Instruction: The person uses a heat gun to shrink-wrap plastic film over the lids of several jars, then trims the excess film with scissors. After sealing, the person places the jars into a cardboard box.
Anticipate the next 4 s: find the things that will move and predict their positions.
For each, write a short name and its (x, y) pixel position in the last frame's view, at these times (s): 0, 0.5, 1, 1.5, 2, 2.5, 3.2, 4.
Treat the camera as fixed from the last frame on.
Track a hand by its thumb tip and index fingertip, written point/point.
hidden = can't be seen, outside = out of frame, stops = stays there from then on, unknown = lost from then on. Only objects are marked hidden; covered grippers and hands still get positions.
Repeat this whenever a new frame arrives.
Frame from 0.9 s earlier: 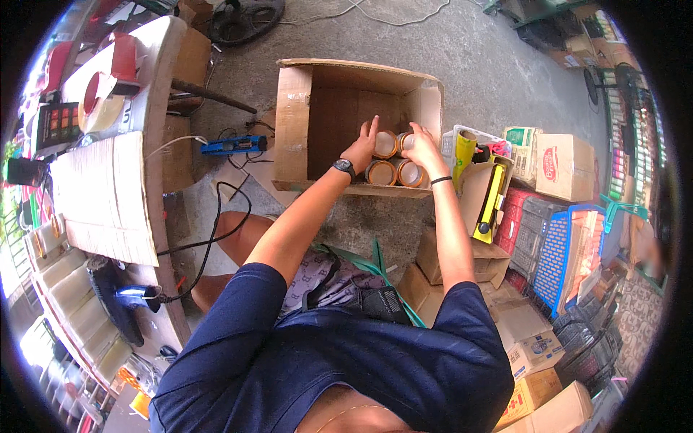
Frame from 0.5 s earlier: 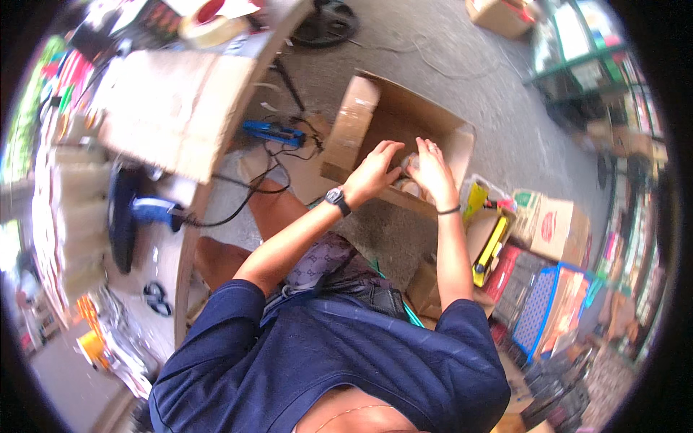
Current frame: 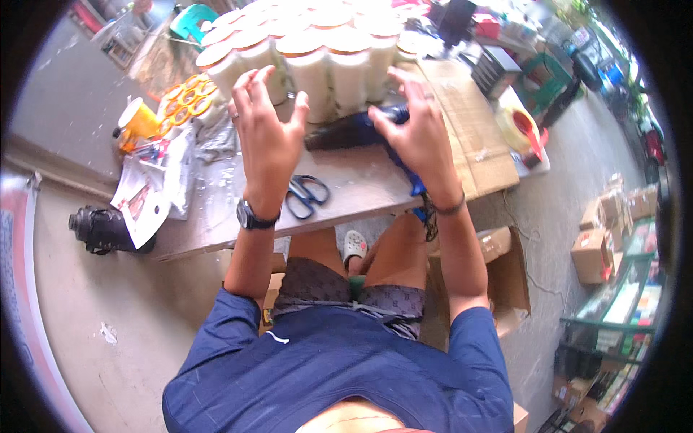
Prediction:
tall white jar with orange-rimmed lid: (309, 78) (307, 73) (343, 66) (542, 261) (515, 286) (495, 294) hidden hidden
tall white jar with orange-rimmed lid: (349, 73) (338, 65) (457, 92) (562, 310) (532, 307) (512, 305) (508, 293) hidden
left hand: (299, 95)/(272, 69) (326, 66)/(272, 48) (380, 85)/(303, 8) (539, 275)/(566, 244) (510, 295)/(527, 278) (489, 305)/(504, 287) (505, 294)/(515, 280) (328, 52)/(307, 26)
right hand: (376, 109)/(397, 74) (325, 61)/(370, 30) (435, 89)/(498, 50) (547, 302)/(574, 306) (518, 304)/(535, 310) (496, 306)/(511, 309) (499, 297)/(512, 295) (352, 54)/(394, 25)

